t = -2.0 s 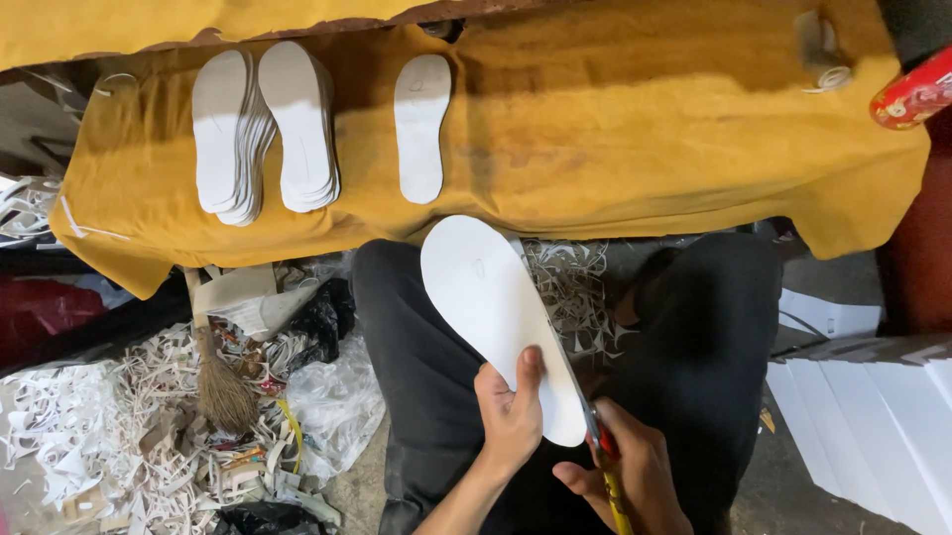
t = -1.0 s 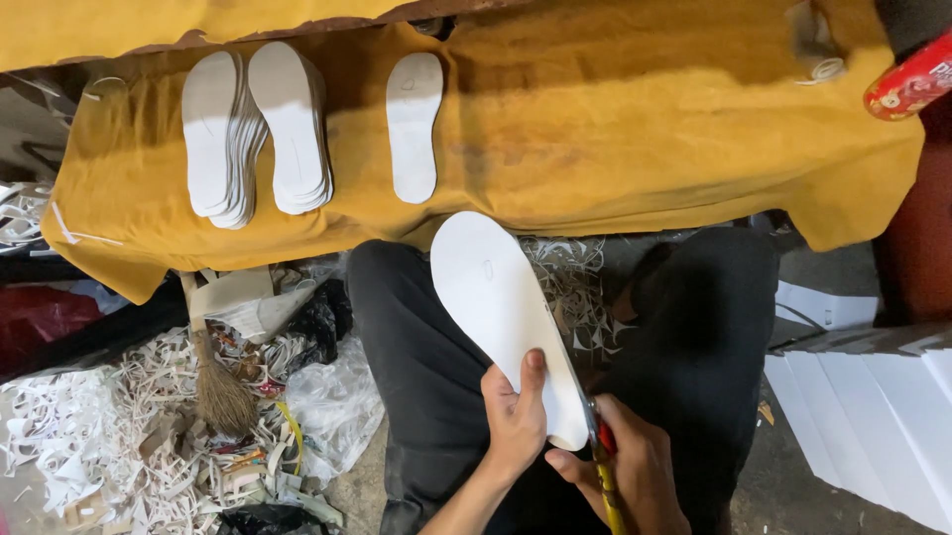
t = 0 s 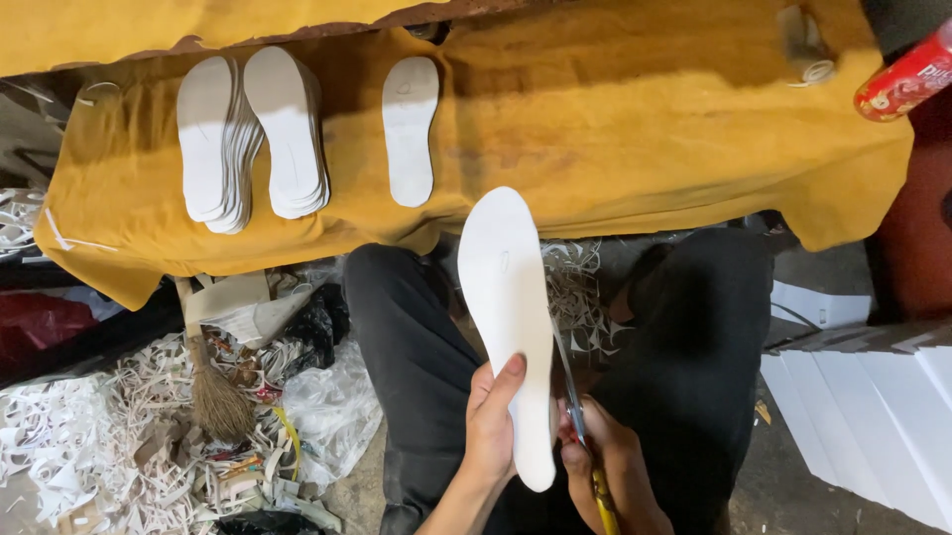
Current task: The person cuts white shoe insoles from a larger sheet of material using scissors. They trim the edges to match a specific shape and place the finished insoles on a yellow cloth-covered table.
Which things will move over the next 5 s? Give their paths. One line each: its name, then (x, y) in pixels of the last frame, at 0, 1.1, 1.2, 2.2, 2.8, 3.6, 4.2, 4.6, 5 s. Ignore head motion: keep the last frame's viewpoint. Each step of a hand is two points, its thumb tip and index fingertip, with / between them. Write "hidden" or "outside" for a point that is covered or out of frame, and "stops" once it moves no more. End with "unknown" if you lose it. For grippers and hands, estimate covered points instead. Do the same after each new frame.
scissors with red and yellow handles: (580, 428) (590, 421) (593, 420) (591, 429) (594, 428) (600, 426) (605, 425) (609, 431) (617, 432)
white insole: (515, 330) (517, 365) (518, 364) (517, 362) (523, 360) (533, 368) (543, 382) stops
left hand: (519, 358)/(546, 369) (539, 354)/(543, 351) (541, 354)/(547, 353) (541, 351)/(547, 357) (540, 347)/(550, 367) (544, 356)/(547, 347) (543, 352)/(550, 354) (543, 352)/(545, 370) (548, 351)/(548, 372)
right hand: (565, 437)/(554, 428) (553, 468)/(575, 430) (552, 477)/(577, 430) (545, 466)/(577, 435) (550, 460)/(582, 438) (553, 461)/(599, 444) (565, 466)/(597, 434) (564, 465)/(610, 441) (574, 462)/(609, 435)

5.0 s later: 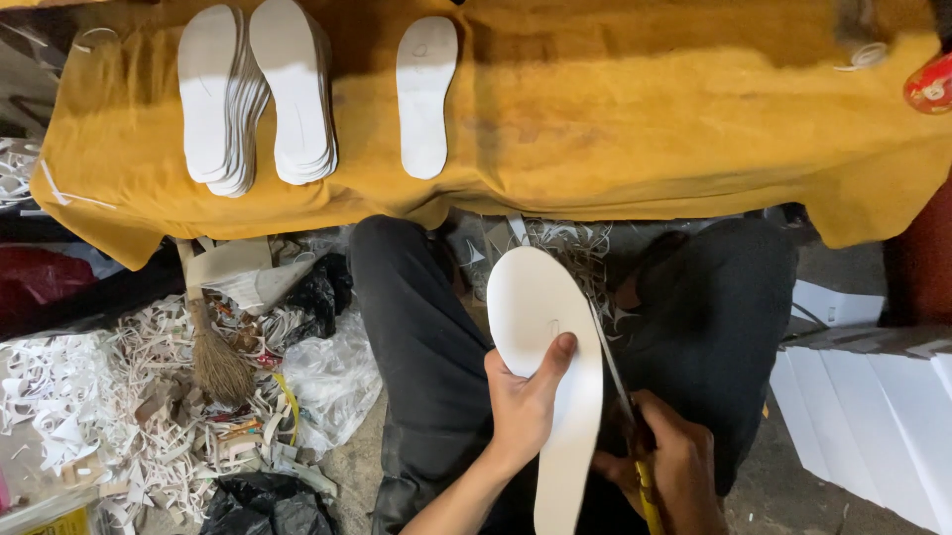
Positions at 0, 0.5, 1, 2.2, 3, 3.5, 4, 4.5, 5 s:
scissors with red and yellow handles: (629, 424) (606, 348) (630, 287) (603, 288) (608, 287) (617, 291) (625, 290) (638, 288) (654, 287)
white insole: (564, 376) (538, 323) (505, 175) (518, 95) (613, 82) stops
white insole: (424, 98) (424, 98) (424, 98) (424, 98) (428, 82) (540, 74) stops
left hand: (567, 339)/(565, 361) (527, 295)/(549, 297) (502, 170)/(453, 110) (529, 93)/(537, 46) (448, 95)/(398, 56) (564, 79)/(509, 50) (643, 137)/(612, 95) (676, 119)/(627, 74) outside
right hand: (583, 451)/(620, 426) (579, 354)/(581, 366) (600, 278)/(600, 280) (580, 287)/(578, 280) (580, 286)/(579, 281) (592, 283)/(592, 282) (605, 278)/(600, 277) (622, 275)/(608, 283) (639, 272)/(623, 276)

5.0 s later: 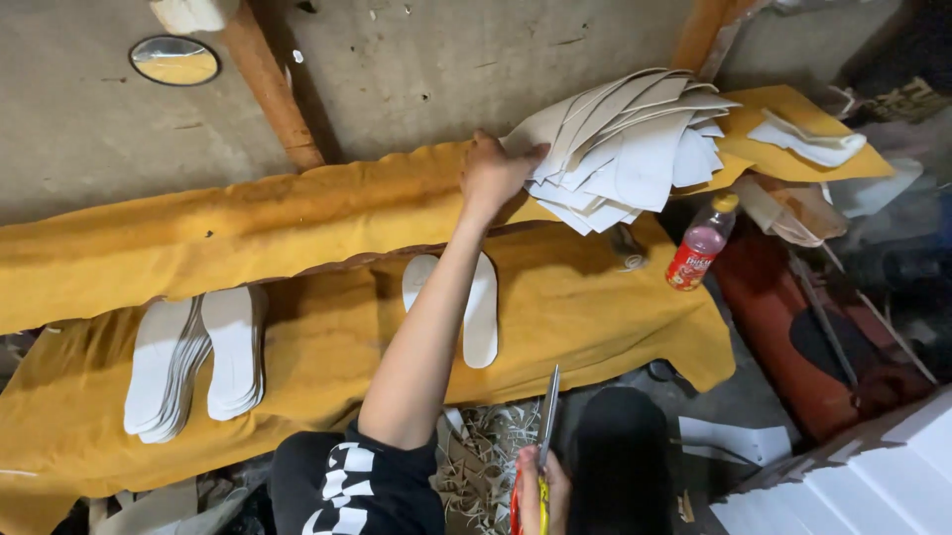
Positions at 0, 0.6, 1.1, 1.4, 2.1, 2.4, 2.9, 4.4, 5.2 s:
scissors with red and yellow handles: (541, 461) (568, 477) outside outside outside outside outside outside outside
white sheet with traced insole outline: (573, 125) (465, 357) outside outside outside outside outside outside outside
left hand: (548, 146)/(495, 145) (383, 404)/(375, 366) (395, 499)/(384, 458) (422, 531)/outside outside outside outside outside outside
right hand: (524, 449)/(516, 455) (554, 476)/(544, 472) outside/(456, 524) outside outside outside outside outside outside

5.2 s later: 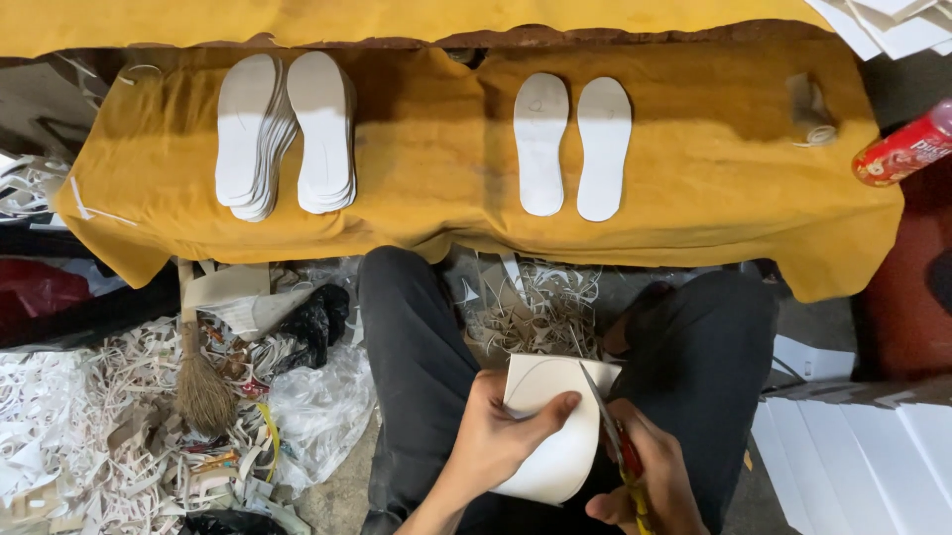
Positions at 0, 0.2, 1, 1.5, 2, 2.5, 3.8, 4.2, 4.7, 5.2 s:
scissors with red and yellow handles: (616, 440) (618, 440) (621, 440) (614, 444) (619, 449) (620, 447) (635, 446) (609, 417) (604, 417) (593, 420)
white sheet with traced insole outline: (553, 425) (554, 424) (560, 429) (540, 411) (542, 413) (545, 416) (549, 417) (521, 406) (516, 421) (479, 384)
left hand: (575, 395)/(534, 426) (575, 396)/(542, 428) (581, 401)/(554, 429) (556, 381)/(545, 408) (557, 382)/(540, 414) (566, 387)/(536, 420) (500, 401)/(531, 394) (517, 479)/(541, 468) (623, 512)/(593, 501) (554, 365)/(578, 401)
right hand: (589, 497)/(601, 445) (582, 488)/(596, 438) (591, 498)/(597, 434) (580, 494)/(592, 450) (581, 495)/(603, 448) (582, 496)/(602, 447) (590, 487)/(619, 445) (582, 451)/(591, 419) (592, 418)/(591, 413) (566, 464)/(567, 396)

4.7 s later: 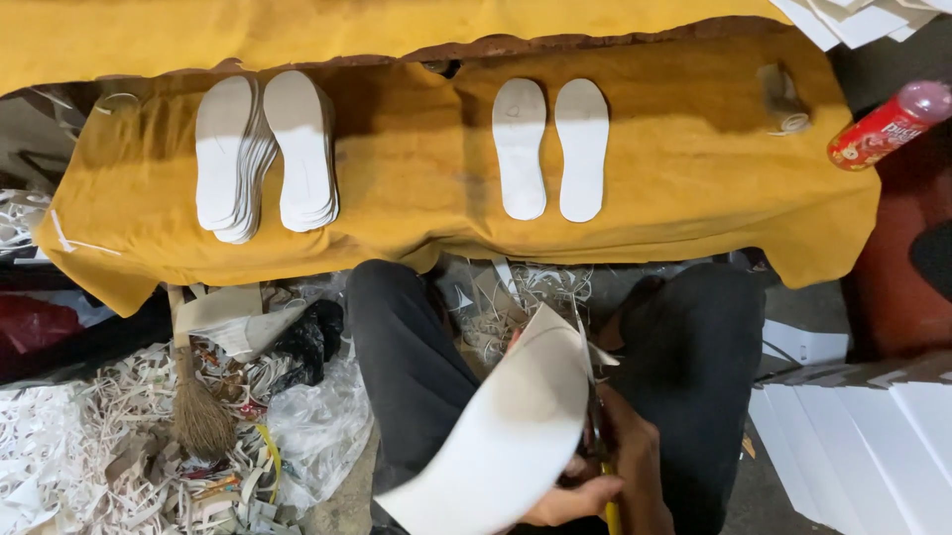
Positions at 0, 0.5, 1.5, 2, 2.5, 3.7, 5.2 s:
scissors with red and yellow handles: (597, 421) (583, 426) (580, 426) (574, 440) (582, 443) (597, 437) (614, 442)
white sheet with traced insole outline: (509, 431) (468, 398) (471, 399) (463, 392) (470, 389) (487, 397) (479, 354)
left hand: (620, 516)/(591, 506) (540, 374)/(567, 408) (552, 381)/(560, 425) (529, 364)/(547, 425) (528, 369)/(540, 398) (557, 386)/(570, 424) (546, 391)/(536, 368)
right hand: (584, 423)/(584, 418) (557, 474)/(558, 403) (553, 476)/(564, 433) (550, 485)/(555, 440) (545, 477)/(572, 453) (560, 486)/(579, 436) (571, 484)/(606, 451)

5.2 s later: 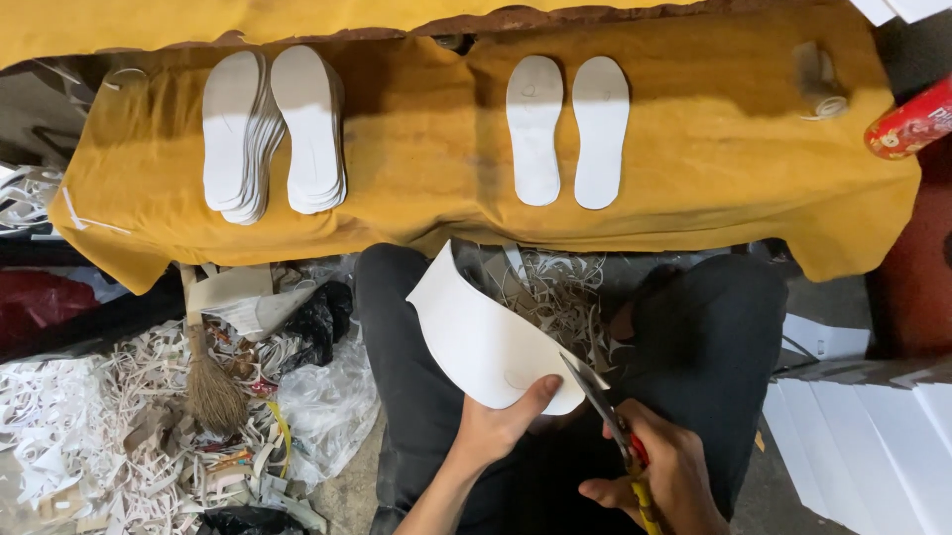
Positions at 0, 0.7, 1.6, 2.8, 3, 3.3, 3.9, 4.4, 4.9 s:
scissors with red and yellow handles: (623, 435) (624, 433) (626, 437) (599, 436) (597, 438) (595, 439) (596, 443) stops
white sheet with traced insole outline: (486, 342) (492, 339) (484, 325) (494, 346) (498, 345) (497, 346) (504, 355) (510, 367) (519, 376)
left hand: (555, 382)/(545, 358) (559, 385)/(552, 361) (552, 372)/(548, 352) (520, 379)/(486, 328) (525, 383)/(490, 334) (525, 384)/(488, 333) (528, 382)/(493, 332) (531, 390)/(501, 334) (532, 388)/(517, 342)
right hand: (578, 476)/(614, 444) (584, 486)/(618, 445) (577, 477)/(619, 445) (589, 485)/(584, 456) (594, 506)/(607, 466) (595, 507)/(601, 465) (568, 501)/(600, 470) (589, 496)/(590, 472) (590, 481)/(595, 472)

